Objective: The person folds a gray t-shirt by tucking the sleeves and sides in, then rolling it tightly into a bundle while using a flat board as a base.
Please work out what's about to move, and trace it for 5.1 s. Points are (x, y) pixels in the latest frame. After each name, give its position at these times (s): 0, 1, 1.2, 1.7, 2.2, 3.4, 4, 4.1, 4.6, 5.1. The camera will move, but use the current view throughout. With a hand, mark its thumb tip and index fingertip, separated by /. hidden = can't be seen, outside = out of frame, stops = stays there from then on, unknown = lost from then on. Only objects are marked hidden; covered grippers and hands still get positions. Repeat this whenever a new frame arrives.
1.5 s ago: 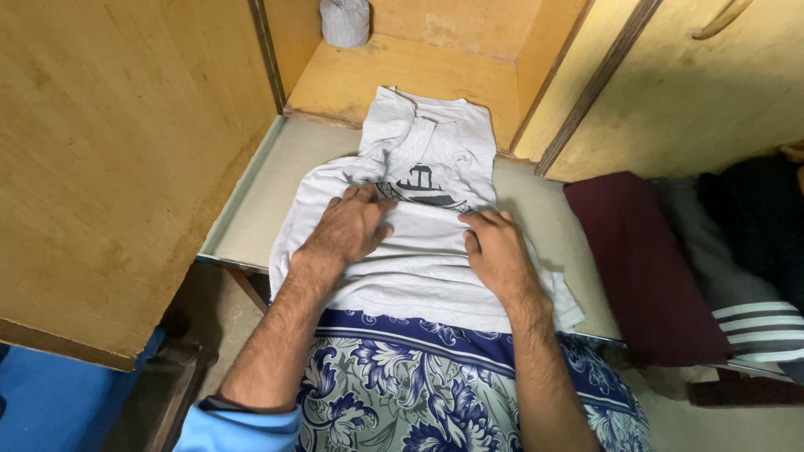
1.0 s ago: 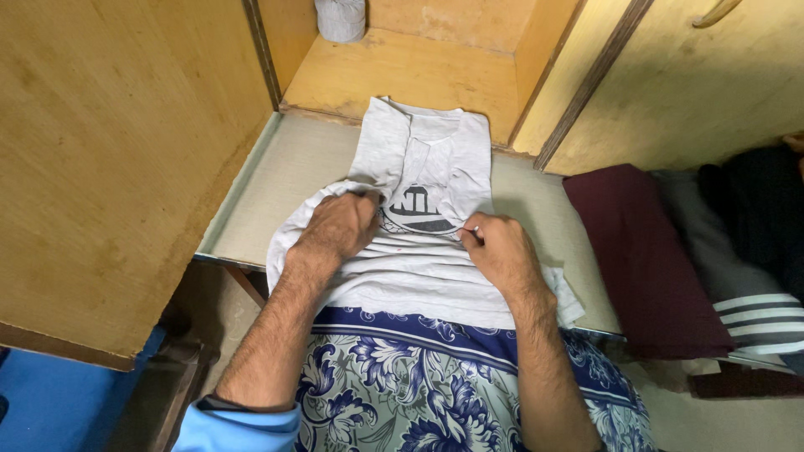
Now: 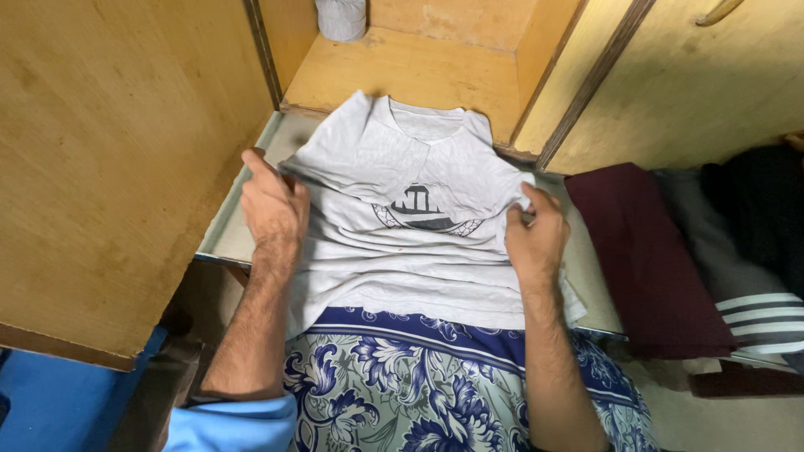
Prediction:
light gray Nike t-shirt: (418, 226) (413, 235) (413, 237) (417, 237) (415, 238) (421, 234) (419, 261) (420, 259) (423, 237) (421, 232)
left hand: (292, 181)/(268, 164) (375, 227)/(359, 222) (369, 225)/(362, 224) (244, 142)/(232, 141) (339, 217)/(345, 183) (341, 260)/(376, 217) (334, 186)/(329, 147) (331, 183)/(324, 132) (372, 221)/(368, 175) (390, 245)/(382, 185)
right hand: (513, 207)/(521, 186) (452, 241)/(464, 230) (456, 235)/(461, 232) (634, 212)/(633, 211) (471, 226)/(480, 199) (477, 282)/(460, 236) (511, 210)/(522, 184) (520, 199)/(536, 162) (494, 219)/(502, 189) (471, 233)/(487, 199)

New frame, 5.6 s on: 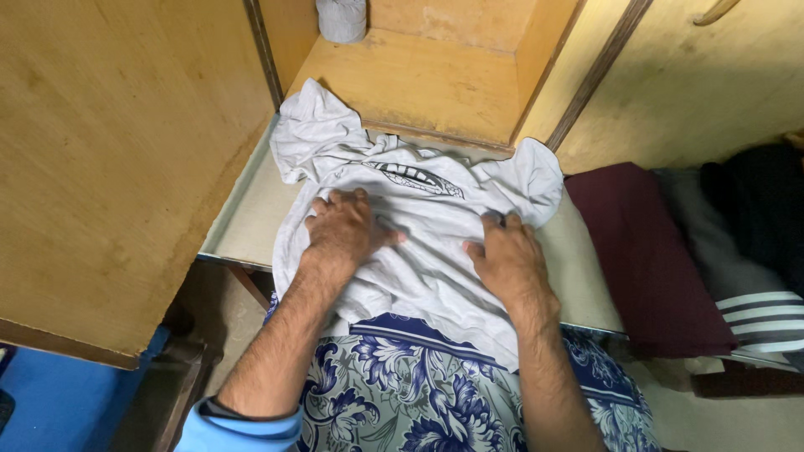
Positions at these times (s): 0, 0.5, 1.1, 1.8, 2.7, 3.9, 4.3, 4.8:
light gray Nike t-shirt: (422, 229) (412, 228) (410, 234) (391, 232) (402, 200) (421, 220) (422, 211) (426, 211)
left hand: (406, 237)/(361, 196) (392, 263)/(368, 193) (403, 292)/(384, 260) (445, 265)/(429, 247) (306, 208)/(297, 201) (334, 149)/(306, 124) (367, 163)/(343, 135) (383, 182)/(355, 143)
right hand: (466, 247)/(483, 221) (456, 247)/(465, 226) (480, 249)/(464, 243) (474, 247)/(443, 209) (494, 219)/(499, 182) (527, 241)/(534, 208) (479, 198)/(495, 176) (494, 207)/(503, 186)

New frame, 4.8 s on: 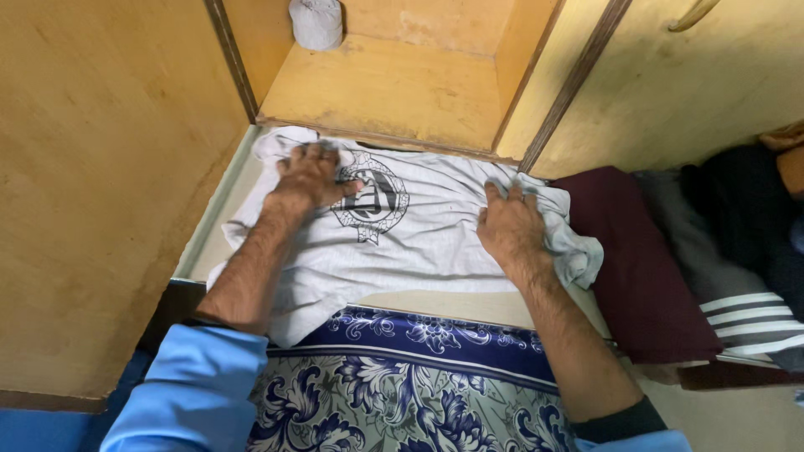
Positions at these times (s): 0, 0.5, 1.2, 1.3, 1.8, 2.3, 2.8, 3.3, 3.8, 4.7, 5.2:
light gray Nike t-shirt: (412, 216) (413, 212) (409, 186) (404, 177) (406, 174) (405, 173) (401, 173) (397, 174) (386, 176) stops
left hand: (366, 187)/(336, 147) (374, 160)/(360, 149) (381, 193)/(363, 163) (387, 179)/(369, 149) (371, 192)/(360, 164) (339, 216)/(339, 187) (332, 209)/(329, 181) (329, 212)/(326, 183) (314, 213)/(323, 192) (237, 261)/(254, 225) (209, 285)/(233, 251)
right hand: (482, 210)/(491, 187) (466, 188)/(475, 171) (465, 201)/(477, 175) (469, 194)/(480, 169) (502, 196)/(505, 186) (545, 209)/(549, 197) (562, 226)/(557, 203) (590, 223)/(588, 202) (579, 234)/(568, 224) (307, 284)/(305, 265) (315, 262)/(313, 252)

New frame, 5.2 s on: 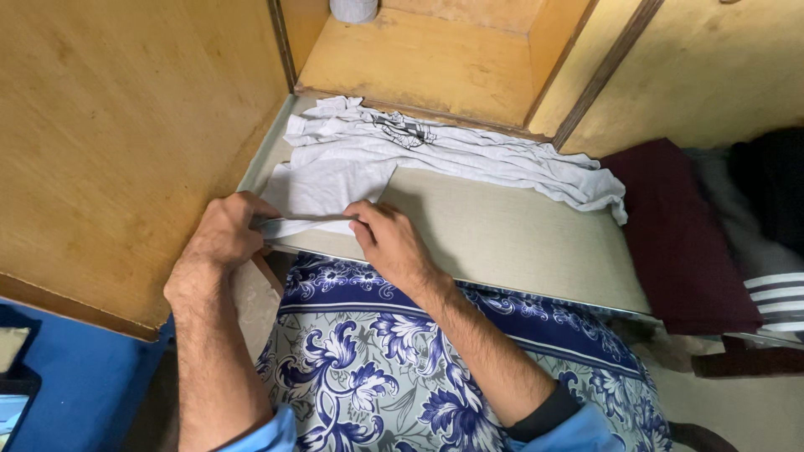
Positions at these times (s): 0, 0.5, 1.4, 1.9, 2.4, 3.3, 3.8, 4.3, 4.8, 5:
left hand: (252, 244)/(274, 215) (255, 222)/(276, 215) (253, 222)/(267, 204) (258, 221)/(264, 202) (255, 232)/(269, 211) (261, 218)/(271, 206) (263, 232)/(277, 213) (273, 216)/(278, 207) (259, 220)/(280, 202) (262, 213)/(279, 205)
right hand: (352, 226)/(349, 216) (350, 228)/(352, 220) (354, 226)/(348, 223) (353, 229)/(347, 223) (349, 238)/(344, 228) (359, 223)/(349, 214) (355, 228)/(347, 216) (363, 216)/(362, 212) (367, 219)/(368, 211) (371, 216)/(369, 212)

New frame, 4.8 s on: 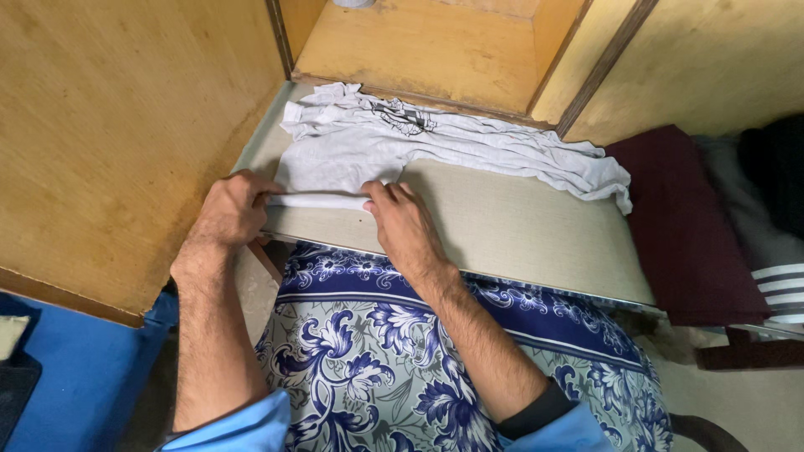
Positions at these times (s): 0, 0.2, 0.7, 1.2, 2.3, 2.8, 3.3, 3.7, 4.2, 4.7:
left hand: (257, 207)/(278, 188) (260, 200)/(277, 192) (276, 215)/(277, 194) (257, 206)/(278, 192) (276, 208)/(285, 188) (270, 192)/(283, 184) (282, 205)/(291, 186) (275, 194)/(289, 183) (285, 194)/(291, 185) (292, 195)/(308, 185)
right hand: (367, 207)/(369, 198) (372, 203)/(369, 199) (368, 205)/(373, 199) (380, 207)/(372, 197) (369, 203)/(372, 196) (369, 201)/(374, 196) (366, 209)/(373, 192) (367, 200)/(375, 192) (373, 202)/(378, 191) (377, 193)/(382, 191)

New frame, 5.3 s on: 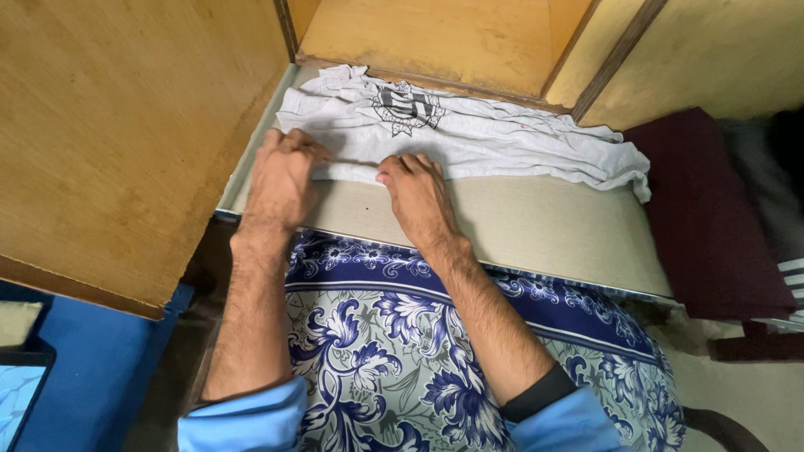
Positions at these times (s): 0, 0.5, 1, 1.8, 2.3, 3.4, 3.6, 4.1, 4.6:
left hand: (316, 178)/(327, 160) (355, 180)/(356, 165) (343, 168)/(337, 165) (375, 178)/(376, 173) (377, 189)/(380, 169) (354, 176)/(358, 163) (355, 176)/(358, 164) (351, 176)/(359, 159) (346, 169)/(356, 163)
right hand: (379, 177)/(384, 173) (433, 186)/(432, 168) (473, 171)/(470, 164) (465, 177)/(464, 174) (476, 181)/(477, 175) (631, 215)/(608, 197) (627, 200)/(613, 192) (611, 208)/(608, 196) (605, 205)/(606, 198)

